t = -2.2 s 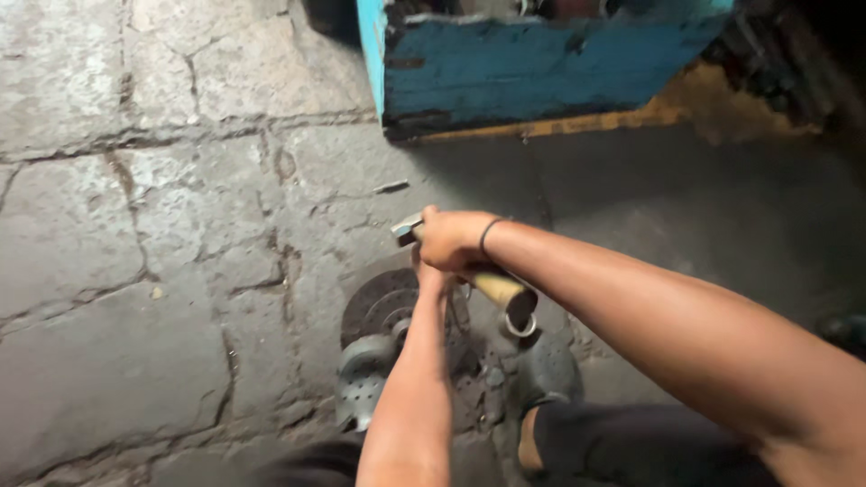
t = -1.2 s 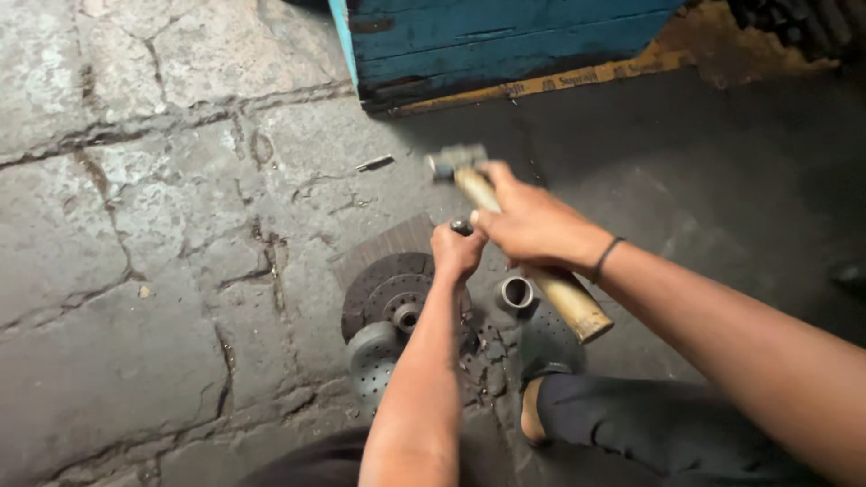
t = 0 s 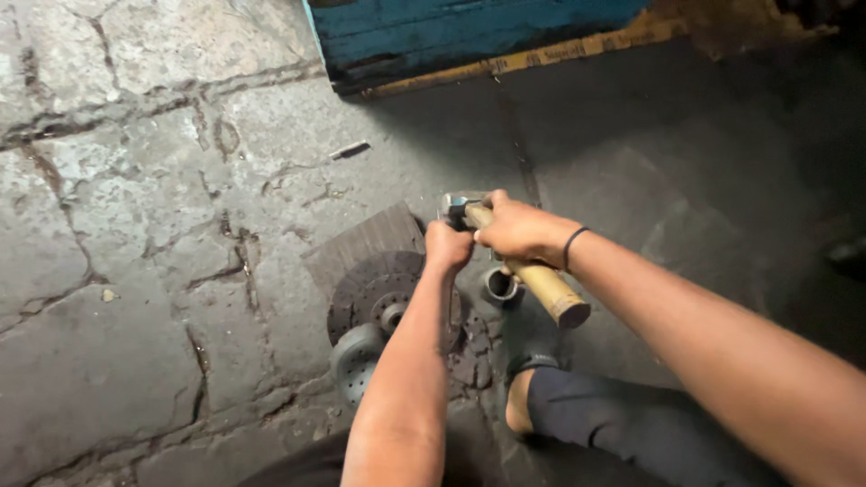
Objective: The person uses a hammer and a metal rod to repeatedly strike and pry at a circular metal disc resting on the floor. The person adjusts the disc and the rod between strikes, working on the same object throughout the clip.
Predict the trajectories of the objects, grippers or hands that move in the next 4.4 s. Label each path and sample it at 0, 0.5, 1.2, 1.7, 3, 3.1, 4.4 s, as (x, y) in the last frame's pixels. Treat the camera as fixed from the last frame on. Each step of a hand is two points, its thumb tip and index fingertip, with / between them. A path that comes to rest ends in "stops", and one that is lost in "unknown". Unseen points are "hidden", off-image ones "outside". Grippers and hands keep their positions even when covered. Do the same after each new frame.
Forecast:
wooden-handled hammer: (514, 254) (519, 248) (669, 333) (719, 332) (672, 316) (659, 327) (709, 371)
long screwdriver with green handle: (453, 246) (454, 244) (426, 224) (340, 267) (264, 283) (271, 301) (379, 124)
round metal clutch disc: (392, 313) (392, 313) (392, 313) (382, 310) (343, 278) (345, 291) (340, 272)
left hand: (477, 227)/(463, 231) (483, 234)/(466, 238) (441, 222)/(433, 216) (404, 251)/(404, 247) (304, 223)/(302, 227) (310, 228)/(304, 230) (445, 71)/(408, 67)
right hand: (471, 232)/(480, 202) (478, 232)/(484, 211) (650, 303)/(632, 248) (711, 312)/(690, 246) (670, 329)/(658, 266) (658, 326)/(649, 268) (711, 336)/(641, 284)

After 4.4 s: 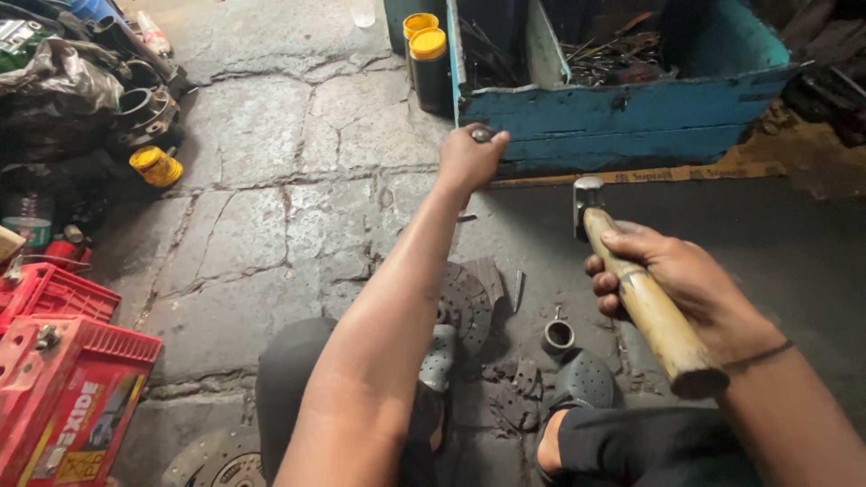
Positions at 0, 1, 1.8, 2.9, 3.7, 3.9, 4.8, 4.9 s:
wooden-handled hammer: (628, 273) (631, 272) (600, 281) (549, 212) (601, 271) (581, 284) (609, 258) (610, 255)
long screwdriver with green handle: (476, 160) (474, 176) (469, 218) (515, 231) (528, 257) (528, 253) (531, 257) (534, 257)
left hand: (509, 135)/(495, 137) (519, 118)/(499, 141) (478, 177)/(470, 197) (542, 202)/(530, 216) (556, 253)/(553, 253) (555, 249)/(552, 246) (587, 243)/(569, 255) (591, 241)/(571, 253)
right hand: (610, 234)/(593, 227) (611, 236)/(601, 235) (578, 258)/(581, 251) (529, 205)/(544, 156) (577, 256)/(609, 231) (560, 261)/(589, 235) (589, 244)/(625, 227) (593, 239)/(637, 221)

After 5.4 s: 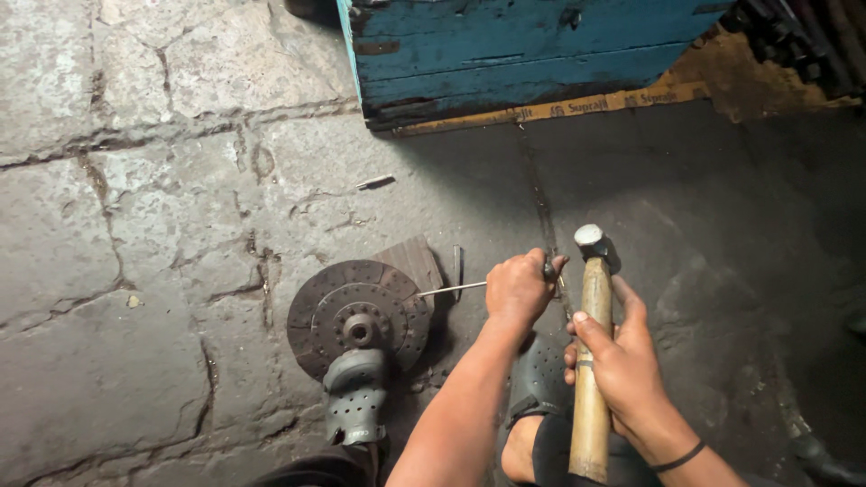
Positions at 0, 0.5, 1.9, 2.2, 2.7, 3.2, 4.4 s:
wooden-handled hammer: (594, 345) (610, 336) (546, 328) (472, 295) (350, 254) (354, 210) (427, 268)
long screwdriver with green handle: (490, 281) (491, 279) (353, 249) (365, 240) (387, 269) (423, 245) hidden
left hand: (564, 257)/(538, 272) (561, 255)/(535, 267) (350, 198)/(358, 225) (364, 192)/(373, 213) (384, 213)/(385, 208) (418, 206)/(419, 207) (461, 236)/(446, 224)
right hand: (576, 316)/(609, 277) (587, 312)/(635, 275) (535, 304)/(566, 258) (466, 272)/(483, 196) (336, 234)/(346, 182) (367, 187)/(368, 129) (401, 248)/(408, 208)

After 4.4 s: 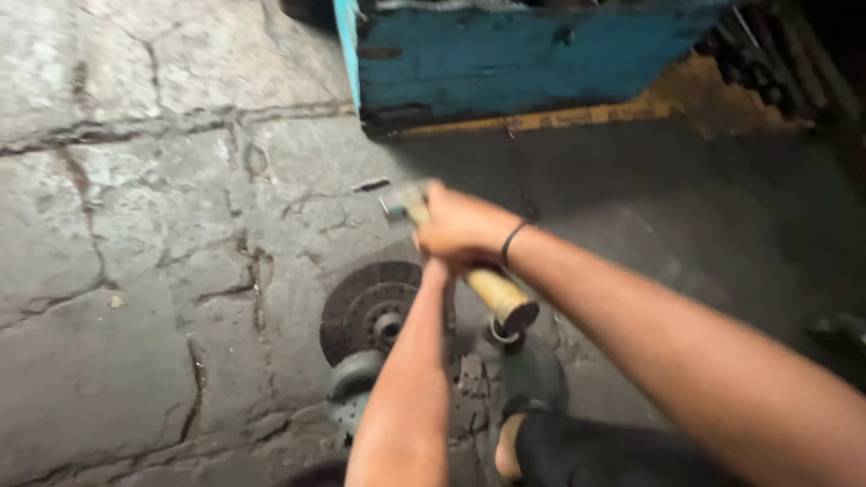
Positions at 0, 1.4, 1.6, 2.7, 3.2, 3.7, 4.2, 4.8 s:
wooden-handled hammer: (457, 254) (559, 238) (557, 248) (579, 293) (586, 359) (578, 382) stops
long screwdriver with green handle: hidden (476, 265) (479, 269) (471, 277) (467, 293) (504, 310) (503, 314) (505, 320)
round metal clutch disc: (387, 323) (387, 323) (387, 323) (387, 323) (387, 323) (387, 323) (406, 340) (401, 341)
left hand: (463, 230)/(448, 218) (503, 248)/(487, 252) (503, 250)/(488, 253) (501, 270)/(479, 260) (496, 260)/(478, 276) (535, 288)/(529, 277) (442, 292)/(418, 276) (435, 290)/(411, 277)
right hand: (418, 238)/(423, 199) (529, 224)/(539, 189) (523, 239)/(545, 208) (542, 282)/(536, 267) (560, 337)/(569, 315) (495, 271)/(505, 272) (502, 307)/(506, 298) (504, 311)/(498, 304)

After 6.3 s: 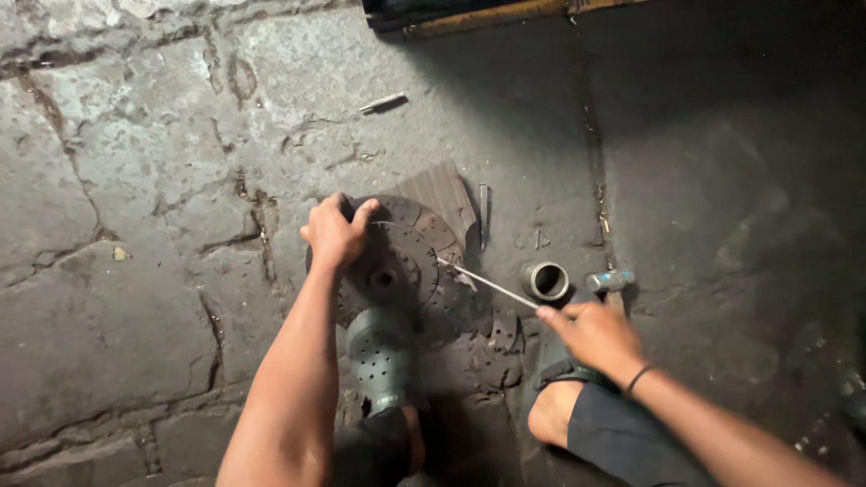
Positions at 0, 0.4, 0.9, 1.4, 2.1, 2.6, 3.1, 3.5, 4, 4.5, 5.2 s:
wooden-handled hammer: (621, 329) (621, 329) (621, 329) (621, 329) (621, 329) (621, 329) (621, 329) (621, 329) (626, 321) (743, 393) (698, 421)
long screwdriver with green handle: (528, 302) (544, 268) (567, 277) (512, 330) (669, 354) (578, 281) (557, 283) (548, 276) (562, 271) stops
left hand: (377, 204)/(350, 214) (378, 205)/(350, 216) (378, 204)/(352, 216) (382, 205)/(352, 213) (447, 282)/(456, 247) (454, 311)/(444, 296) (556, 311)/(564, 271) (599, 309)/(603, 279) (632, 296)/(635, 262) (657, 290)/(624, 276) (656, 290)/(636, 274)
right hand: (544, 315)/(564, 322) (560, 273)/(576, 280) (592, 283)/(614, 278) (515, 327)/(546, 317) (715, 383)/(740, 385) (591, 291)/(611, 291) (583, 297)/(597, 290) (631, 274)/(615, 281) (614, 298)/(632, 293) (691, 342)/(696, 330) (651, 362)/(662, 348)

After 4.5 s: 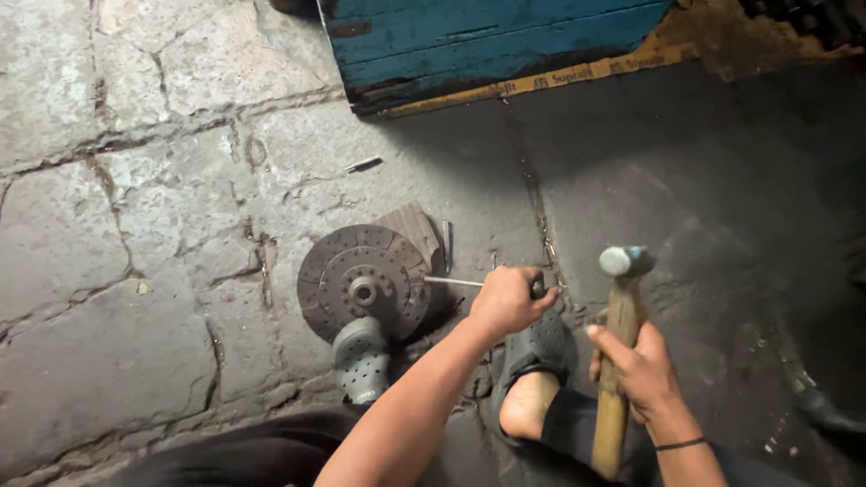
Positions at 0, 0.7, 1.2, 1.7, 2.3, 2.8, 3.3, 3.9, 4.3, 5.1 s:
wooden-handled hammer: (618, 352) (589, 377) (589, 372) (584, 370) (560, 373) (559, 370) (592, 348) (575, 333) stops
long screwdriver with green handle: (487, 284) (489, 287) (489, 290) (487, 287) (483, 285) (483, 289) (416, 230) (427, 220) (447, 236) (454, 237)
left hand: (558, 292)/(538, 290) (560, 296)/(548, 288) (561, 294)/(542, 292) (560, 292)/(545, 288) (540, 295)/(543, 281) (541, 293)/(536, 283) (442, 182)/(430, 213) (444, 176)/(444, 196) (410, 205)/(381, 190) (372, 276)/(340, 244)
right hand: (591, 331)/(598, 325) (564, 350)/(573, 341) (566, 346)/(573, 336) (561, 344)/(566, 335) (534, 344)/(542, 347) (535, 341)/(541, 353) (574, 329)/(576, 343) (486, 260)/(496, 233) (452, 202)/(451, 191) (468, 173)/(469, 200)

